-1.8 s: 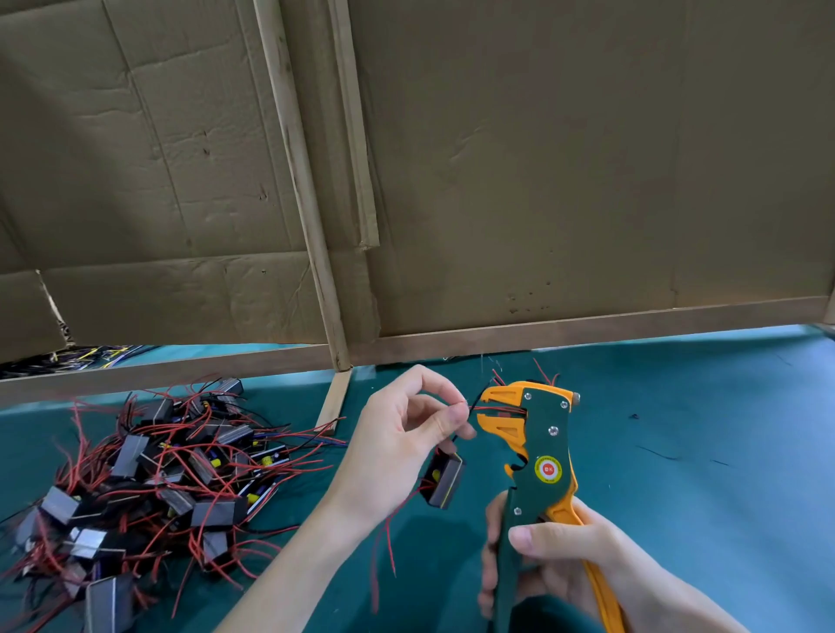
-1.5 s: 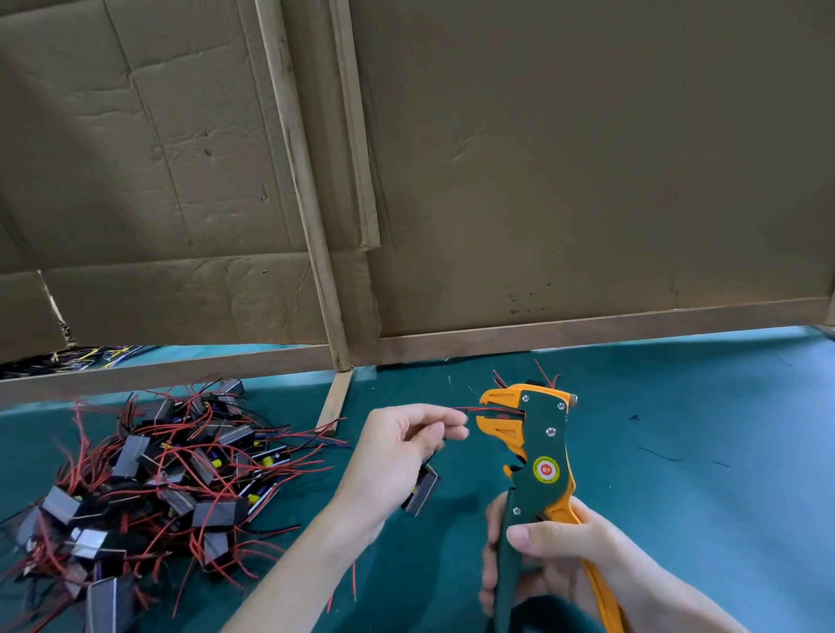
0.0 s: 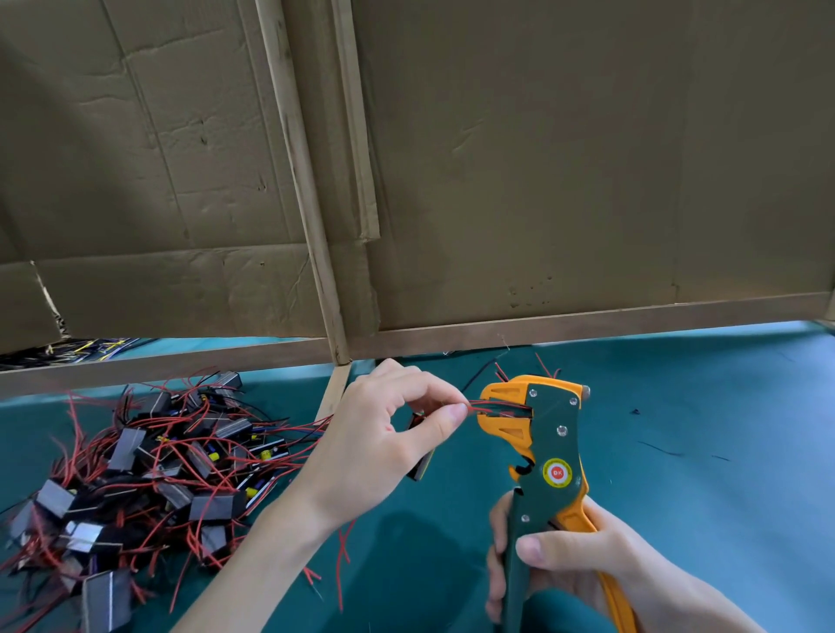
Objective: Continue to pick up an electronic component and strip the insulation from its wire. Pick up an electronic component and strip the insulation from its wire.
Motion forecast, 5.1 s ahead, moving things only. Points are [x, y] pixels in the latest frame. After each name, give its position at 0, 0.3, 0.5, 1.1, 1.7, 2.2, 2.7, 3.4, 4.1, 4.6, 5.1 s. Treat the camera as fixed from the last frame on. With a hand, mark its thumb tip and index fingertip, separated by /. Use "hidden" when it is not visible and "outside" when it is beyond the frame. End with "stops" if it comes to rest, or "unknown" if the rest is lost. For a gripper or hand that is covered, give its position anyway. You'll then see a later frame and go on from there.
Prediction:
green and orange wire stripper: [555, 472] [554, 475] [554, 476] [556, 478] [554, 484] [552, 477] [655, 405] [634, 414] [615, 420] [608, 421] [602, 425]
small black module with wires: [420, 450] [416, 467] [419, 472] [427, 476] [413, 472] [409, 466] [459, 399] [518, 402] stops
small black module with wires: hidden hidden hidden hidden hidden hidden hidden hidden hidden [280, 370] [316, 401]
left hand: [466, 410]/[471, 422] [466, 415]/[469, 430] [466, 413]/[470, 430] [473, 404]/[471, 431] [470, 420]/[466, 434] [457, 413]/[464, 431] [452, 345]/[462, 345] [460, 409]/[456, 370] [272, 416]/[278, 429] [289, 324]/[285, 332] [347, 329]/[333, 361]
right hand: [503, 539]/[488, 536] [504, 544]/[491, 544] [505, 548]/[492, 543] [503, 542]/[488, 536] [500, 553]/[498, 540] [500, 553]/[488, 548] [595, 433]/[572, 425] [578, 455]/[554, 444] [563, 467]/[541, 457] [558, 470]/[536, 458] [554, 479]/[530, 465]

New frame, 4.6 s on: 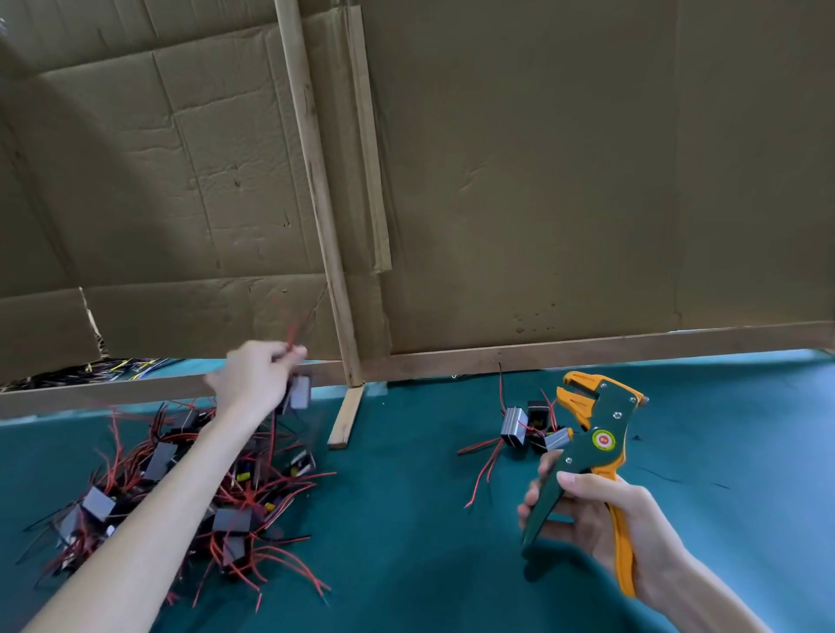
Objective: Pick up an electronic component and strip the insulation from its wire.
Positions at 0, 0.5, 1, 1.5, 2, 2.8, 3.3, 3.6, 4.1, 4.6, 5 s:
green and orange wire stripper: [599, 445] [593, 448] [587, 452] [597, 447] [609, 443] [556, 475] [549, 491] [548, 496] [556, 496] [552, 474] [547, 487]
small black module with wires: [299, 392] [330, 421] [357, 438] [431, 495] [431, 498] [431, 487] [416, 484] [411, 495] [411, 497] [413, 485] hidden
small black module with wires: hidden [351, 432] [377, 459] [383, 428] [371, 458] stops
left hand: [308, 348]/[304, 356] [360, 354]/[346, 384] [375, 362]/[398, 375] [393, 438]/[374, 400] [491, 494]/[489, 497] [473, 426]/[477, 424] [472, 424]/[473, 438] [472, 428]/[471, 445] [472, 428]/[471, 441] [438, 395]/[447, 433] [457, 418]/[474, 446]
right hand: [552, 490]/[533, 479] [548, 499]/[527, 486] [541, 501]/[522, 491] [552, 492]/[532, 480] [564, 479]/[542, 470] [514, 540]/[496, 527] [503, 553]/[490, 540] [503, 555]/[494, 543] [496, 546]/[515, 558] [511, 549]/[489, 527] [497, 545]/[485, 530]

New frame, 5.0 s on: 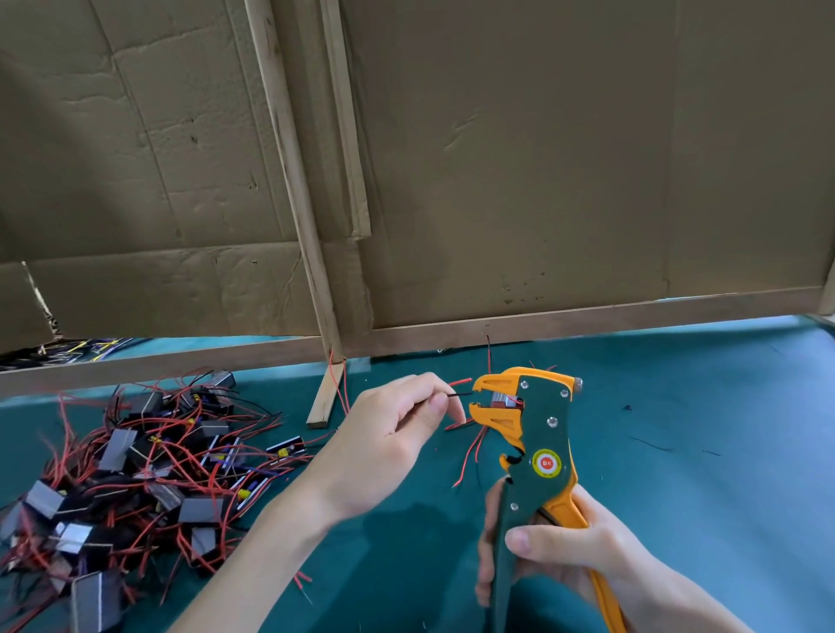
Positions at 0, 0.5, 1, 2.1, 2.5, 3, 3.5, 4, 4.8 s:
green and orange wire stripper: [544, 465] [544, 474] [546, 471] [614, 402] [565, 412] [538, 434] [564, 417] [571, 413] [540, 437]
small black module with wires: [352, 438] [352, 438] [352, 438] [352, 438] [352, 438] [352, 445] [377, 457] [375, 453] [401, 442]
left hand: [445, 393]/[464, 422] [460, 406]/[477, 445] [453, 414]/[459, 456] [501, 402]/[483, 358] [269, 403]/[288, 391] [351, 415]/[338, 389] [350, 433]/[365, 416] [417, 443]/[420, 448] [445, 370]/[462, 373]
right hand: [491, 529]/[477, 511] [497, 548]/[487, 530] [487, 539]/[496, 514] [601, 390]/[552, 416] [565, 405]/[509, 412] [516, 498]/[489, 476] [545, 456]/[513, 437] [553, 441]/[516, 423] [517, 495]/[473, 453]

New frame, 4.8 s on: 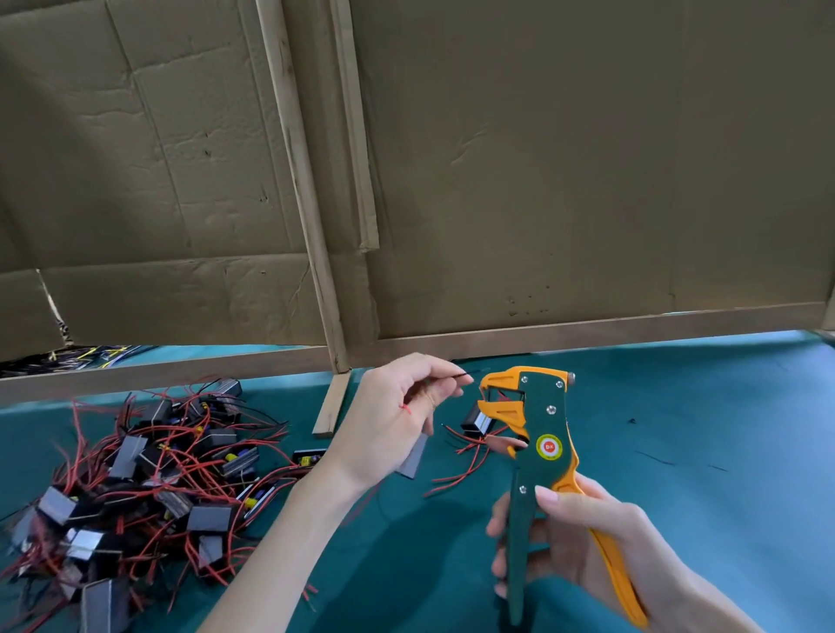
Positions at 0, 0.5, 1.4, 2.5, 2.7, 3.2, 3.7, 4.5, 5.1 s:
green and orange wire stripper: [547, 450] [556, 454] [565, 461] [564, 463] [564, 463] [561, 475] [549, 470] [620, 426] [607, 429]
small black module with wires: [411, 454] [409, 465] [417, 469] [431, 443] [430, 452] [421, 458] [417, 458] [536, 399] [536, 399]
left hand: [452, 382]/[469, 386] [473, 395]/[478, 401] [473, 406]/[479, 408] [480, 383]/[480, 395] [485, 390]/[485, 408] [483, 401]/[480, 418] [469, 400]/[470, 416] [504, 400]/[478, 372] [342, 455]/[333, 433]
right hand: [524, 508]/[479, 465] [523, 515]/[481, 446] [502, 533]/[532, 547] [510, 537]/[488, 513] [509, 543]/[488, 514] [505, 544]/[503, 533] [509, 554]/[477, 526] [567, 468]/[537, 447] [548, 479]/[530, 456]

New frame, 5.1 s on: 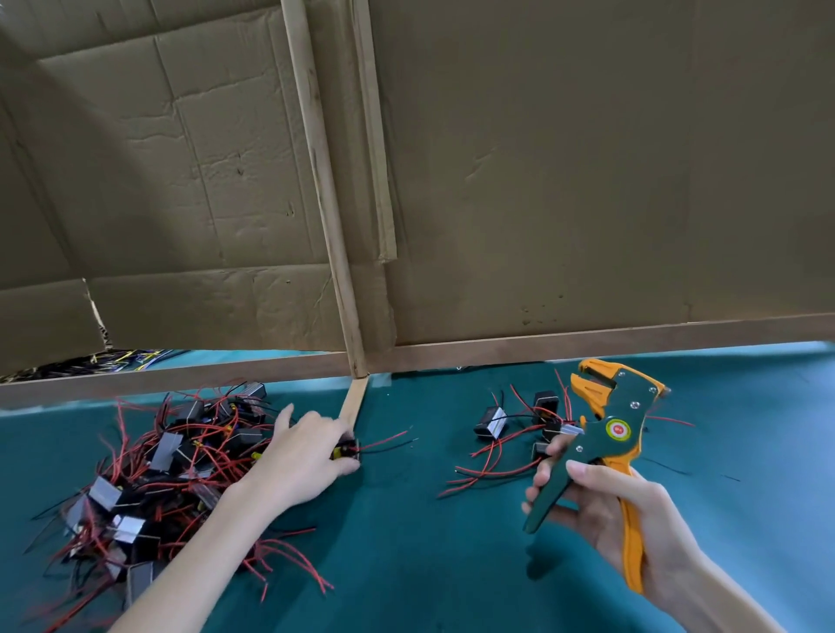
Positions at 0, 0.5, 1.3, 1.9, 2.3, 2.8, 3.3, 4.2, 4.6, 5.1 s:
green and orange wire stripper: [613, 435] [614, 435] [603, 441] [585, 442] [579, 446] [566, 467] [569, 471] [572, 475] stops
small black module with wires: [342, 449] [405, 463] hidden hidden hidden hidden hidden hidden hidden [445, 442]
left hand: [360, 455]/[352, 435] [415, 473]/[415, 460] [449, 463]/[449, 458] [437, 446]/[433, 444] [436, 438]/[438, 434] [486, 384]/[486, 397] [501, 397]/[500, 409] [496, 394]/[500, 417] [497, 398]/[500, 422] [493, 406]/[496, 428]
right hand: [556, 481]/[539, 459] [564, 479]/[540, 458] [550, 489]/[530, 468] [545, 488]/[515, 478] [539, 493]/[513, 486] [514, 532]/[503, 507] [513, 526]/[501, 504] [517, 526]/[508, 509] [518, 526]/[507, 510] [517, 526]/[510, 520]

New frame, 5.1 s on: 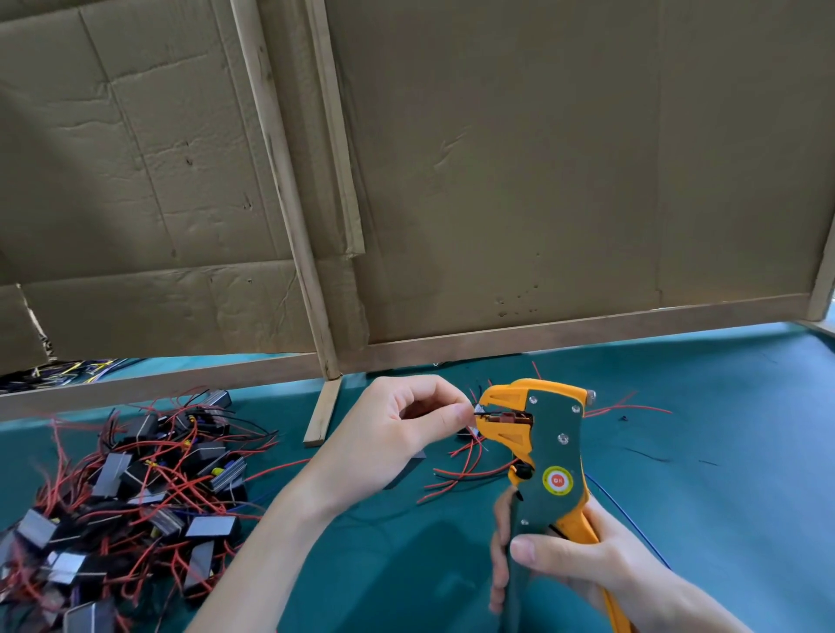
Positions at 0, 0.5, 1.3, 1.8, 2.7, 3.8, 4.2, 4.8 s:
green and orange wire stripper: [555, 482] [552, 474] [554, 461] [568, 449] [604, 424] [564, 454] [555, 469] [561, 468]
small black module with wires: [407, 469] [393, 477] [434, 504] [452, 516] [465, 515] [423, 460] [435, 481] [435, 490]
left hand: [470, 406]/[473, 430] [465, 415]/[469, 433] [451, 398]/[454, 372] [474, 440]/[449, 439] [486, 445]/[461, 447] [453, 377]/[457, 395] [482, 390]/[476, 409] [477, 387]/[478, 409]
right hand: [499, 536]/[492, 528] [492, 554]/[499, 543] [502, 535]/[483, 517] [520, 512]/[495, 497] [553, 469]/[527, 457] [518, 528]/[502, 507] [505, 528]/[491, 516] [509, 528]/[495, 519]

